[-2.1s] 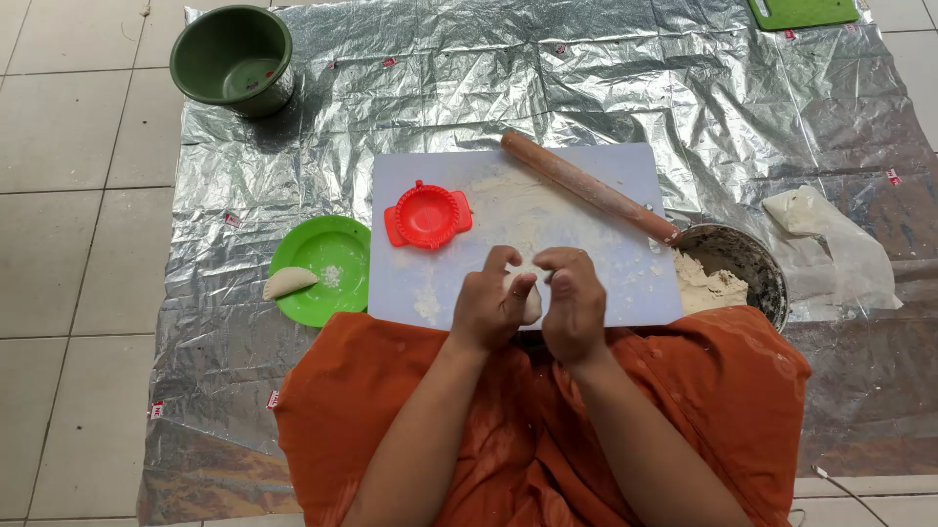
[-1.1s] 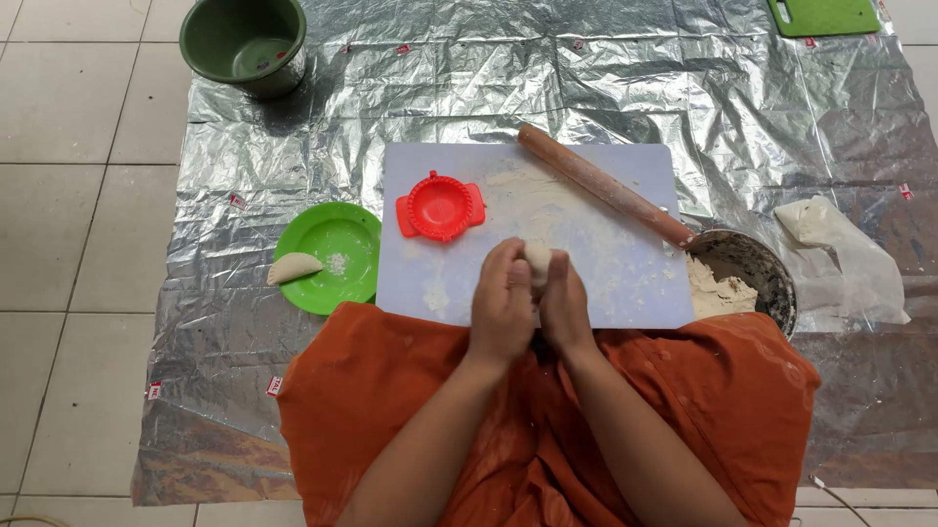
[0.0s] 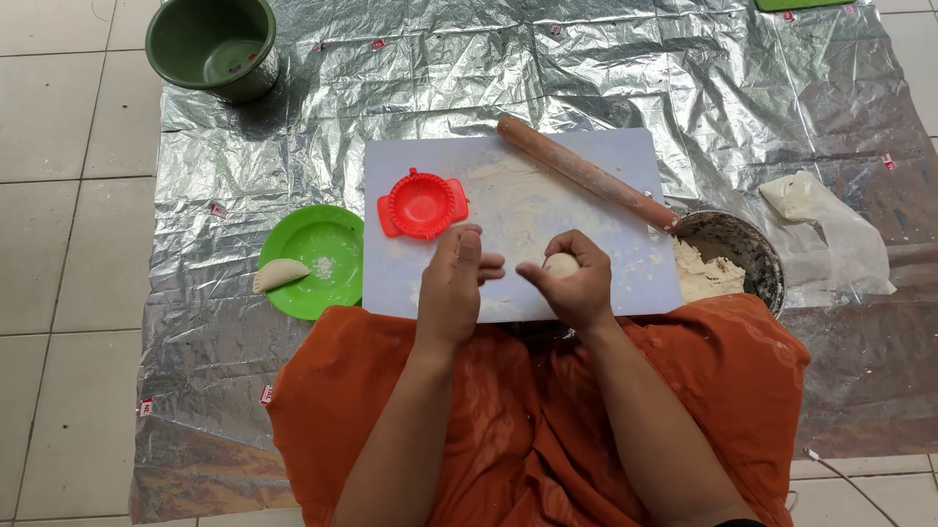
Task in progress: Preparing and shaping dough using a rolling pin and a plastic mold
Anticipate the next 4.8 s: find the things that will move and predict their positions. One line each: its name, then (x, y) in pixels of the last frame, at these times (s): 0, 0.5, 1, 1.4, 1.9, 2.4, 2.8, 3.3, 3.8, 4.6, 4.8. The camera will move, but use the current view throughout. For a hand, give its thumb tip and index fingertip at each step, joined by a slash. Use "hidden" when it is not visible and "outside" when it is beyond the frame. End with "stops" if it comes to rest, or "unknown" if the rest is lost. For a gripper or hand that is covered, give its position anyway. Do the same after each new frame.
small ball of dough: (560, 268) (487, 268) (529, 274) (561, 261) (495, 294) (519, 280) (552, 252) (516, 276) (535, 285) (494, 245) (499, 244)
left hand: (472, 231)/(484, 234) (507, 247)/(479, 222) (478, 232)/(509, 241) (490, 244)/(506, 236) (504, 324)/(492, 275) (456, 222)/(485, 231) (518, 251)/(518, 233) (492, 255)/(505, 249) (481, 229)/(497, 225) (502, 240)/(486, 228) (514, 237)/(500, 222)
right hand: (519, 265)/(551, 254) (555, 269)/(545, 228) (514, 277)/(520, 254) (518, 255)/(549, 269) (632, 251)/(561, 267) (483, 281)/(505, 258) (530, 225)/(533, 270) (579, 253)/(545, 229) (498, 282)/(522, 263) (529, 257)/(524, 225) (513, 270)/(538, 224)

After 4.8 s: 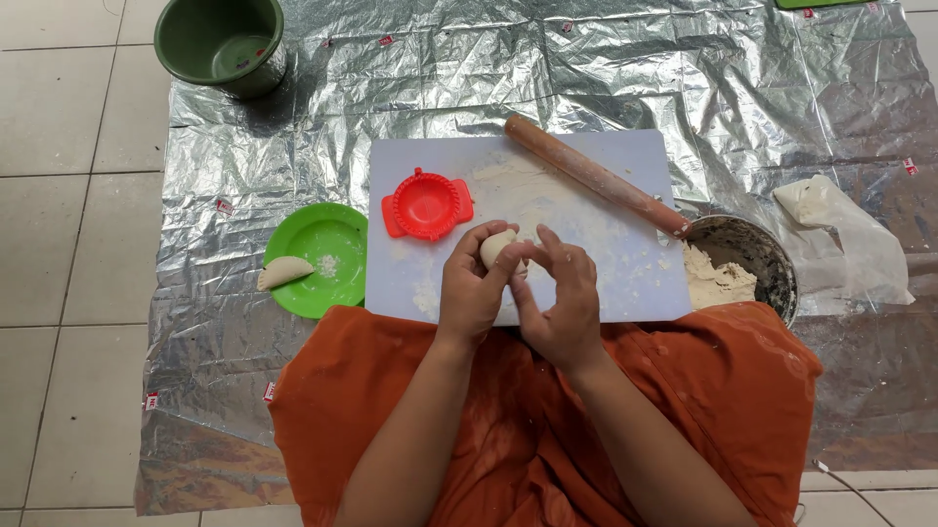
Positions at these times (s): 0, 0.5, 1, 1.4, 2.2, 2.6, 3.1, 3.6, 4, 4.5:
small ball of dough: (501, 250) (476, 281) (564, 286) (579, 261) (517, 289) (532, 294) (517, 296) (515, 284) (547, 309) (490, 275)
left hand: (517, 244)/(502, 227) (446, 241)/(493, 266) (448, 241)/(507, 239) (501, 257)/(524, 261) (466, 239)/(494, 251) (465, 247)/(481, 240) (544, 284)/(520, 242) (493, 241)/(508, 248) (465, 244)/(481, 244) (522, 255)/(486, 225)
right hand: (515, 277)/(541, 231) (543, 289)/(538, 286) (505, 328)/(541, 252) (536, 241)/(558, 267) (495, 333)/(516, 256) (496, 296)/(534, 287) (565, 257)/(489, 295) (504, 285)/(505, 275) (504, 289)/(534, 302) (543, 285)/(551, 226)

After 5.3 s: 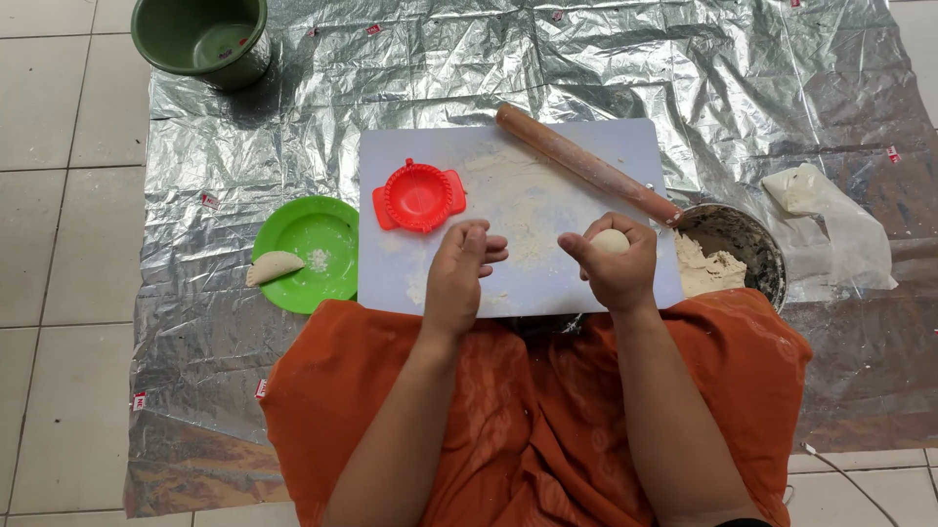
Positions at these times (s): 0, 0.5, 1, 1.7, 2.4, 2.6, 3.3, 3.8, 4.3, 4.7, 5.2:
small ball of dough: (610, 243) (479, 272) (485, 262) (492, 248) (562, 262) (577, 255) (494, 270) (532, 263) (569, 255) (545, 259) (513, 265)
left hand: (476, 230)/(488, 227) (450, 230)/(487, 242) (441, 232)/(501, 246) (509, 233)/(512, 226) (524, 263)/(534, 245) (526, 251)/(523, 241) (487, 238)/(504, 228) (488, 226)/(513, 234) (513, 237)/(525, 240) (542, 253)/(535, 240) (495, 227)/(507, 246)
right hand: (559, 239)/(588, 251) (605, 274)/(580, 221) (488, 297)/(512, 260) (587, 256)/(559, 217) (526, 259)/(543, 264) (548, 232)/(557, 270) (533, 253)/(525, 248) (512, 291)/(508, 252) (531, 233)/(556, 263) (574, 259)/(544, 230) (530, 313)/(512, 257)

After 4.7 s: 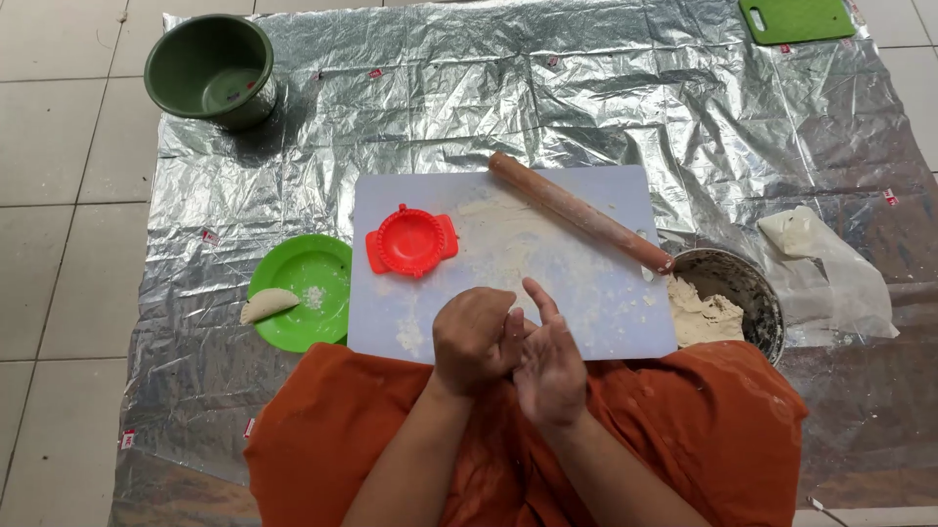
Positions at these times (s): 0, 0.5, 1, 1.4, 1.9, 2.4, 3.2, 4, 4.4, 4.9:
small ball of dough: (529, 312) (496, 318) (517, 326) (534, 333) (485, 308) (480, 320) (515, 320) (484, 316) (531, 323) (498, 306)
left hand: (522, 313)/(516, 297) (478, 282)/(492, 298) (428, 283)/(474, 271) (479, 299)/(478, 280) (493, 296)/(487, 275) (452, 272)/(493, 320) (511, 301)/(498, 286) (469, 279)/(499, 298) (503, 310)/(511, 293) (507, 314)/(493, 291)
right hand: (556, 316)/(529, 283) (507, 377)/(493, 315) (498, 367)/(495, 304) (490, 321)/(519, 332) (551, 298)/(517, 282) (498, 332)/(489, 302) (530, 283)/(513, 316) (495, 336)/(487, 306) (495, 329)/(512, 309) (546, 280)/(486, 290)

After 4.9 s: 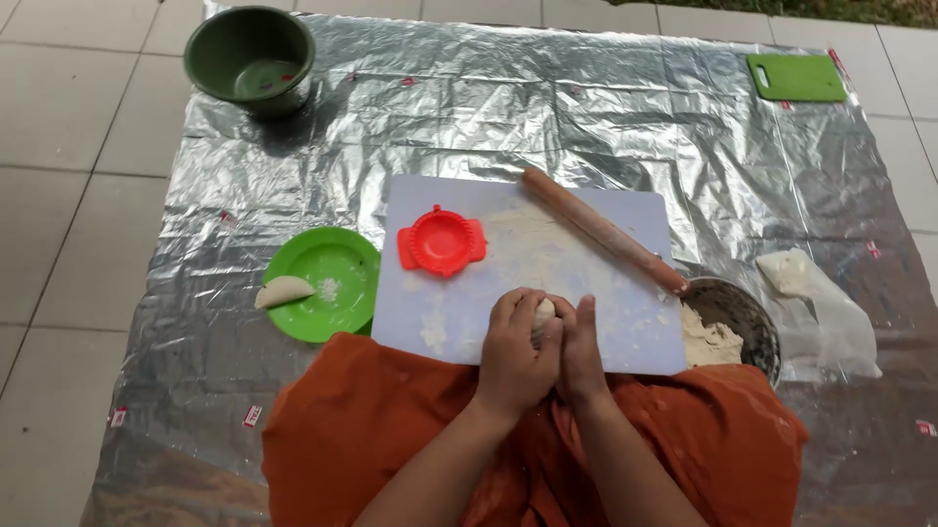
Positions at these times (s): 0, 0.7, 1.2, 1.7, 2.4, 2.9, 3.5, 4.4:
small ball of dough: (544, 313) (532, 328) (599, 337) (521, 314) (632, 333) (528, 309) (527, 324) (526, 330)
left hand: (557, 319)/(543, 297) (500, 295)/(508, 299) (552, 323)/(557, 306) (540, 302)/(524, 277) (534, 313)/(567, 297) (557, 320)/(536, 275) (499, 286)/(525, 315) (523, 283)/(544, 306)
right hand: (590, 294)/(529, 298) (556, 337)/(548, 313) (555, 329)/(586, 330) (598, 326)/(551, 271) (606, 310)/(605, 313) (583, 323)/(552, 294) (546, 349)/(549, 319) (585, 311)/(568, 282)

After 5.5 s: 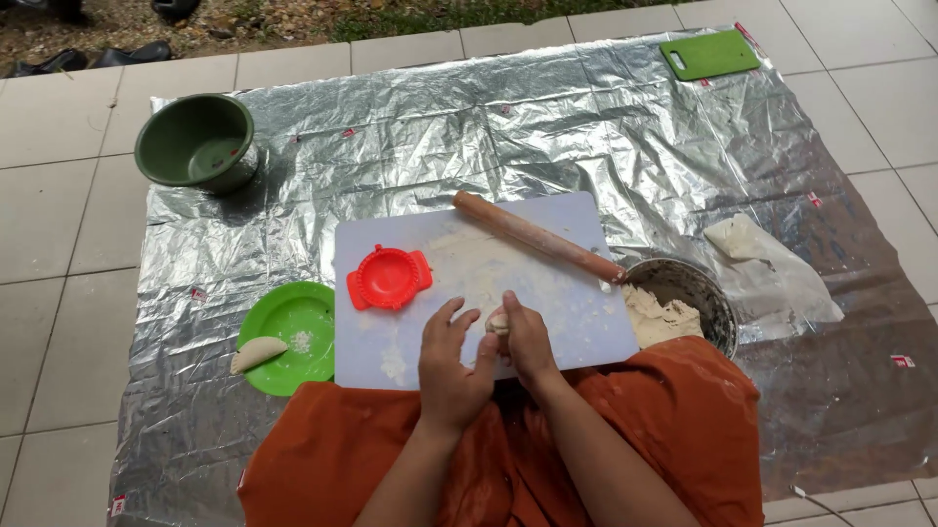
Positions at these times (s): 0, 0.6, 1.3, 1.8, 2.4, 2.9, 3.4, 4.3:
small ball of dough: (498, 322) (438, 361) (536, 314) (551, 303) (484, 307) (456, 327) (524, 310) (459, 337)
red plastic dumpling mold: (388, 278) (388, 278) (387, 274) (380, 264) stops
left hand: (492, 334)/(477, 314) (388, 314)/(442, 356) (428, 307)/(403, 283) (400, 283)/(395, 273) (477, 307)/(475, 292) (428, 291)/(457, 311) (458, 308)/(465, 301) (425, 303)/(447, 313)
right hand: (508, 290)/(488, 331) (488, 360)/(475, 320) (550, 271)/(528, 302) (567, 270)/(549, 275) (515, 302)/(493, 290) (481, 342)/(466, 308) (482, 311)/(506, 309) (539, 298)/(518, 275)

